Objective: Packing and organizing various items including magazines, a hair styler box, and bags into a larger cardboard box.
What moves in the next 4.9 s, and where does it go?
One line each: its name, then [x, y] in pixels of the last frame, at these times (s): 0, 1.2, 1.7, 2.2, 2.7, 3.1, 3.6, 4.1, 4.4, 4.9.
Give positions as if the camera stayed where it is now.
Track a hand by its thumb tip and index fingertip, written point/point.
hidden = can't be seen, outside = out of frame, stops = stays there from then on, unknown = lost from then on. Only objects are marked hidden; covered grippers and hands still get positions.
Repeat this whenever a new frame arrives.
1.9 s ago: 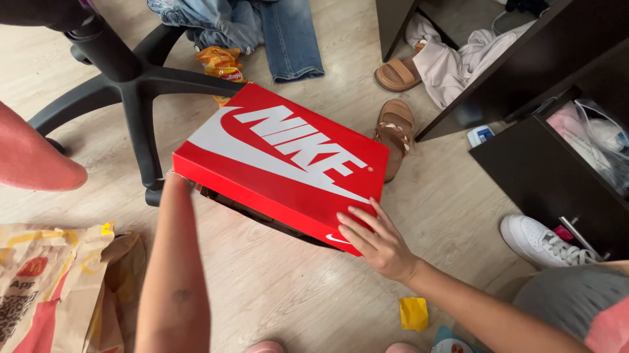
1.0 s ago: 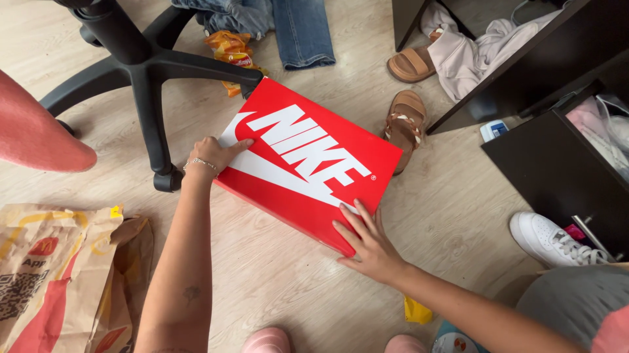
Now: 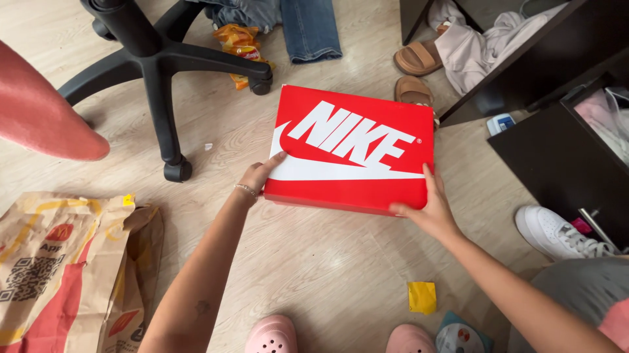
red Nike shoe box: [351, 150] [362, 143] [360, 153] [387, 193] stops
left hand: [280, 152]/[272, 169] [304, 99]/[283, 90] [332, 105]/[306, 63] [544, 278]/[531, 255] [546, 287]/[544, 279] [592, 307]/[580, 293] [545, 293]/[542, 279] [534, 291]/[533, 279] [558, 286]/[552, 276] [581, 237]/[590, 261]
right hand: [391, 213]/[425, 160] [434, 106]/[427, 105] [443, 116]/[454, 115] outside/[597, 296] outside outside outside outside outside outside

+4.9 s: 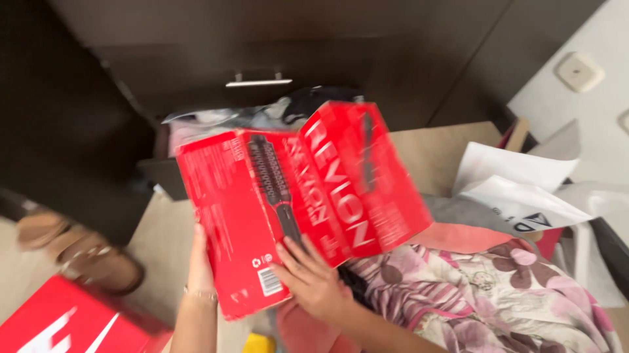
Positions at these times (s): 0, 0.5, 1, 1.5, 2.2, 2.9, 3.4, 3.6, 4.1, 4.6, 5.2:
red Revlon hair styler box: [305, 201] [267, 226] [300, 212] [247, 231] [157, 261] outside outside outside outside outside outside
black molded plastic tray: hidden hidden hidden [239, 198] [144, 215] outside hidden hidden hidden hidden hidden
left hand: [194, 225]/[232, 215] [193, 249]/[195, 244] [237, 286]/[244, 265] [239, 330]/[249, 315] outside outside outside outside outside outside outside
right hand: [289, 280]/[275, 262] [313, 244]/[355, 211] [309, 218]/[328, 181] [280, 211]/[286, 196] [230, 226]/[227, 232] [106, 304]/[74, 262] [78, 229]/[94, 212] [79, 238]/[84, 218] [74, 233]/[77, 220] [66, 224]/[62, 225] [62, 230]/[73, 229]

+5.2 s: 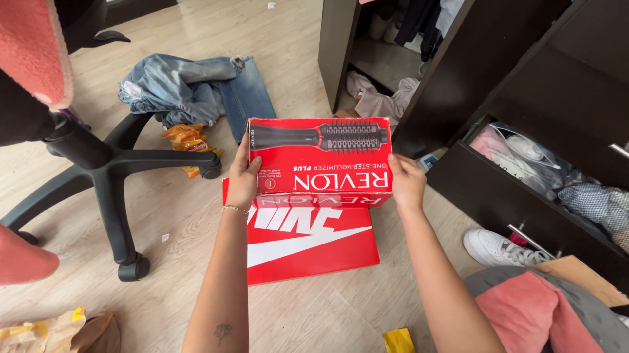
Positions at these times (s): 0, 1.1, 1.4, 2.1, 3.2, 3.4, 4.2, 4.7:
red Revlon hair styler box: [319, 160] [320, 193] [320, 193] [334, 198] [339, 201] [340, 203] [343, 210] [350, 200]
black molded plastic tray: hidden [316, 166] [316, 166] [333, 166] [335, 163] [336, 165] [350, 151] [251, 204]
left hand: [258, 157]/[248, 132] [263, 158]/[264, 156] [260, 174]/[257, 146] [262, 172]/[269, 122] [282, 160]/[257, 136] [283, 174]/[258, 139] [287, 173]/[269, 143] [291, 166]/[270, 144]
right hand: [391, 155]/[389, 158] [412, 192]/[409, 192] [405, 213]/[401, 211] [407, 177]/[408, 166] [412, 164]/[419, 147] [414, 163]/[422, 148] [445, 136]/[464, 126] [224, 304]/[210, 296]

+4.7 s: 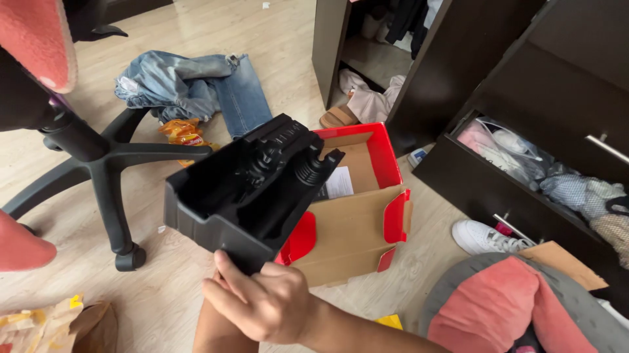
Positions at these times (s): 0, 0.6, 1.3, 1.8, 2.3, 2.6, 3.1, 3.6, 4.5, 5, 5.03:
red Revlon hair styler box: [349, 196] [327, 204] [332, 205] [336, 209] [336, 211] [337, 211] [332, 210] [326, 199] [325, 204] [335, 158] [331, 160]
black molded plastic tray: [254, 191] [325, 127] [332, 161] [336, 164] [336, 164] [338, 165] [327, 172] [320, 169] [317, 172] hidden hidden
left hand: [292, 162]/[272, 140] [280, 147]/[269, 136] [269, 161]/[265, 147] [287, 147]/[274, 148] [278, 140]/[267, 150] [280, 141]/[274, 151] [275, 161]/[265, 159] [267, 154]/[263, 141] [264, 164]/[267, 138] [243, 143]/[275, 152] [243, 144]/[274, 152]
right hand: [226, 283]/[213, 274] [382, 146]/[387, 156] [388, 156]/[407, 141] [381, 153]/[408, 120] [380, 157]/[406, 119] [385, 152]/[406, 121] [359, 153]/[383, 124] [359, 162]/[362, 150] [392, 218]/[399, 197] [386, 166]/[397, 163] [385, 167]/[395, 162]

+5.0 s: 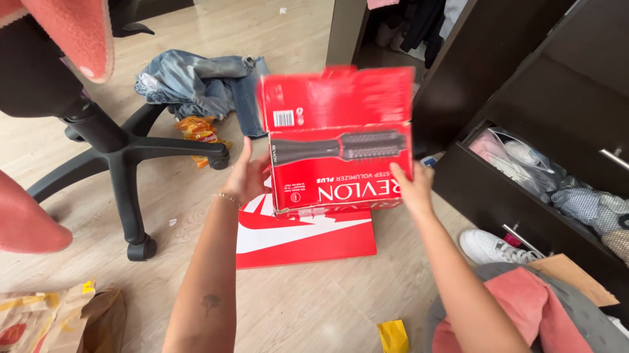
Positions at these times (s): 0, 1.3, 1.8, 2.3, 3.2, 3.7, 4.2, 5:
red Revlon hair styler box: [339, 159] [338, 163] [337, 168] [334, 170] [322, 146] [321, 154] [319, 162] [322, 164]
left hand: [251, 139]/[282, 148] [266, 147]/[263, 137] [275, 149]/[268, 138] [276, 150]/[276, 146] [262, 127]/[249, 100] [253, 128]/[246, 107] [262, 140]/[255, 111] [269, 139]/[254, 139]
right hand: [394, 167]/[404, 163] [407, 172]/[413, 150] [406, 179]/[406, 163] [403, 167]/[403, 165] [387, 182]/[390, 163] [391, 182]/[393, 165] [388, 180]/[387, 169] [384, 177]/[395, 165]

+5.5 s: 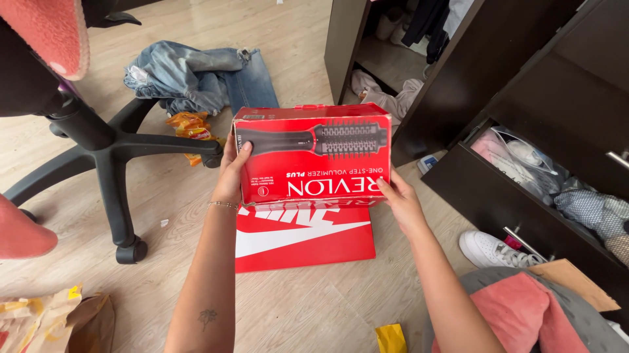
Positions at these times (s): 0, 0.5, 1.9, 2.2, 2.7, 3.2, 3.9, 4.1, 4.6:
red Revlon hair styler box: [313, 159] [315, 164] [296, 170] [296, 168] [308, 210] [304, 237] [312, 249] [315, 246] [329, 226]
left hand: [248, 143]/[239, 126] [258, 146]/[234, 133] [364, 204]/[376, 177] [362, 201]/[373, 174] [363, 161]/[356, 157] [335, 165]/[337, 152] [329, 170]/[323, 166] [333, 167]/[324, 164] [327, 149]/[307, 154]
right hand: [379, 180]/[383, 162] [381, 179]/[393, 154] [374, 184]/[376, 185] [369, 186]/[374, 182] [367, 168]/[369, 163] [358, 172]/[358, 167] [348, 179]/[348, 174] [352, 178]/[349, 170] [273, 328]/[291, 244]

